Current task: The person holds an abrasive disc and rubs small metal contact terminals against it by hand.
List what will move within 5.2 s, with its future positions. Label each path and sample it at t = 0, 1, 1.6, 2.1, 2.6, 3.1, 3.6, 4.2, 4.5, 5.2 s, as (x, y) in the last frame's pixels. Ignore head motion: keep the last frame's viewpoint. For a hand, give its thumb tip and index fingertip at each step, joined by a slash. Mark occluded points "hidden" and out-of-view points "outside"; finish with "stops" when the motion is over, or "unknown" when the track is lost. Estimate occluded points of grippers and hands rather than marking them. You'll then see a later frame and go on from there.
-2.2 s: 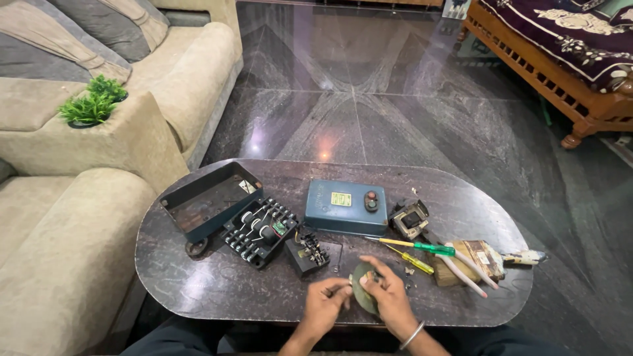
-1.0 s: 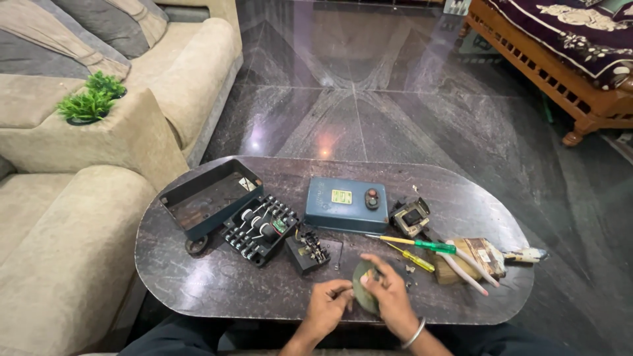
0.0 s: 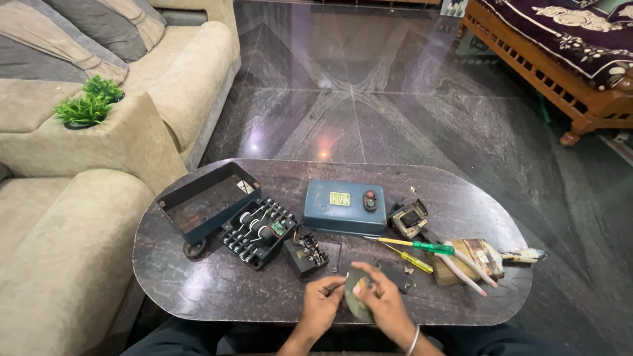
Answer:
right hand: (355, 290)/(353, 266) (363, 287)/(362, 261) (363, 287)/(362, 262) (359, 291)/(357, 268) (359, 291)/(358, 266) (356, 297)/(351, 273) (361, 286)/(357, 259) (359, 285)/(357, 256) (359, 290)/(358, 261) (364, 278)/(361, 277)

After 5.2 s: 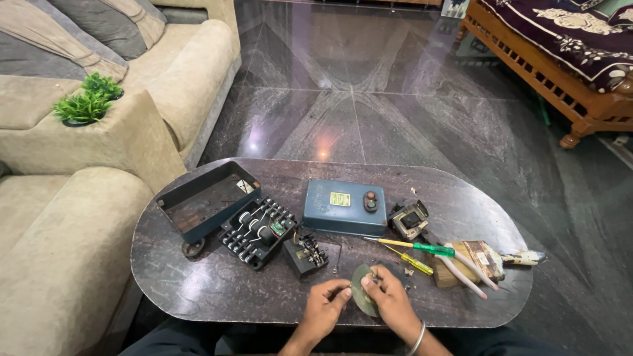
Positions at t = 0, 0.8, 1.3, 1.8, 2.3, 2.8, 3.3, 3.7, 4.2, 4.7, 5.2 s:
round grey-green abrasive disc: (366, 291) (360, 297) (364, 292) (364, 296) (359, 302) (363, 292) (360, 296) (363, 296) (357, 306) (361, 295) (361, 298)
right hand: (364, 280)/(361, 278) (358, 289)/(354, 285) (363, 282)/(360, 280) (361, 287)/(360, 285) (356, 292)/(352, 289) (361, 282)/(358, 281) (359, 287)/(356, 284) (361, 286)/(358, 285) (354, 296)/(352, 294) (359, 284)/(356, 282) (359, 288)/(357, 284)

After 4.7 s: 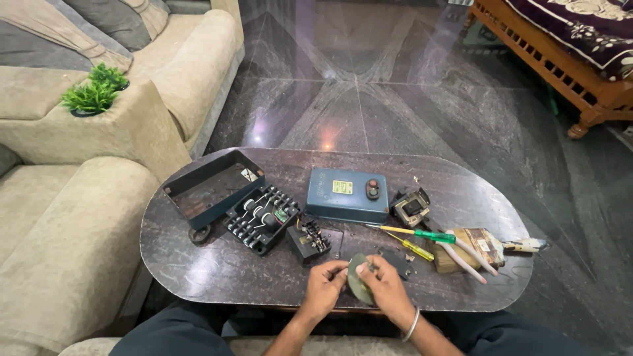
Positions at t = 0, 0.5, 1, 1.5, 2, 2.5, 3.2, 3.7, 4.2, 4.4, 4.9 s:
right hand: (360, 269)/(357, 267) (360, 272)/(359, 269) (354, 281)/(353, 281) (363, 267)/(360, 267) (361, 273)/(359, 271) (357, 273)/(355, 272) (367, 268)/(363, 266) (364, 263)/(363, 268) (363, 258)/(362, 260) (360, 266)/(359, 266) (357, 268)/(355, 268)

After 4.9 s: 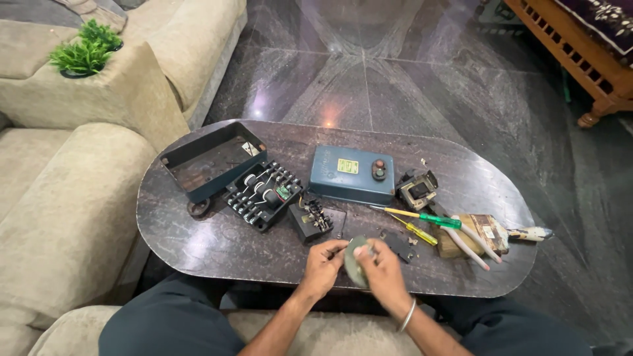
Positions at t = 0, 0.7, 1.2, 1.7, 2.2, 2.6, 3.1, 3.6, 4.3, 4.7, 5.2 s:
round grey-green abrasive disc: (358, 261) (356, 268) (355, 271) (359, 261) (361, 256) (356, 267) (359, 262) (356, 271) (371, 253) (369, 252) (363, 257)
small metal contact terminal: (347, 246) (351, 243) (351, 244) (348, 249) (348, 247) (349, 244) (348, 244) (350, 244) (357, 257) hidden hidden
left hand: (348, 250)/(353, 246) (347, 250)/(351, 246) (346, 250)/(351, 246) (349, 253)/(354, 250) (347, 252)/(352, 249) (346, 251)/(352, 249) (348, 250)/(352, 247) (348, 250)/(353, 248) (359, 263)/(360, 258) (366, 268)/(367, 266) (367, 260)/(368, 258)
right hand: (359, 250)/(356, 250) (354, 258)/(352, 253) (353, 261)/(352, 256) (359, 251)/(360, 247) (361, 246)/(358, 248) (354, 258)/(353, 259) (358, 253)/(357, 251) (353, 262)/(351, 259) (372, 237)/(371, 230) (377, 230)/(379, 236) (376, 234)/(373, 239)

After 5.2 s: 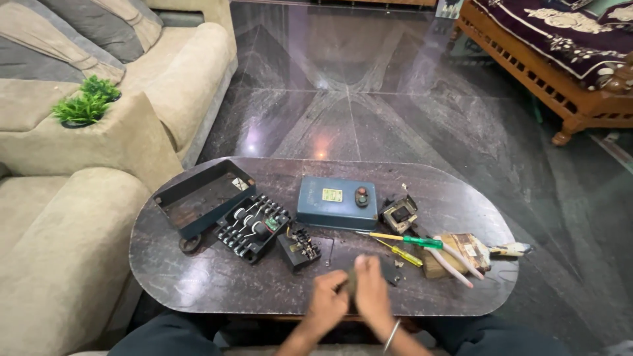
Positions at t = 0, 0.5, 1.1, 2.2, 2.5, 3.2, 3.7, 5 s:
round grey-green abrasive disc: (352, 283) (351, 286) (361, 269) (351, 284) (345, 291) (377, 269) (359, 269) (351, 284)
left hand: (354, 286)/(355, 283) (351, 286)/(349, 286) (352, 292)/(353, 290) (348, 280)/(351, 275) (343, 288)/(344, 288) (345, 277)/(349, 275) (342, 279)/(346, 282) (335, 274)/(339, 277)
right hand: (363, 259)/(361, 264) (361, 263)/(360, 267) (369, 249)/(365, 256) (362, 261)/(360, 266) (356, 267)/(361, 258) (380, 252)/(383, 250) (354, 257)/(357, 243) (347, 272)/(348, 259)

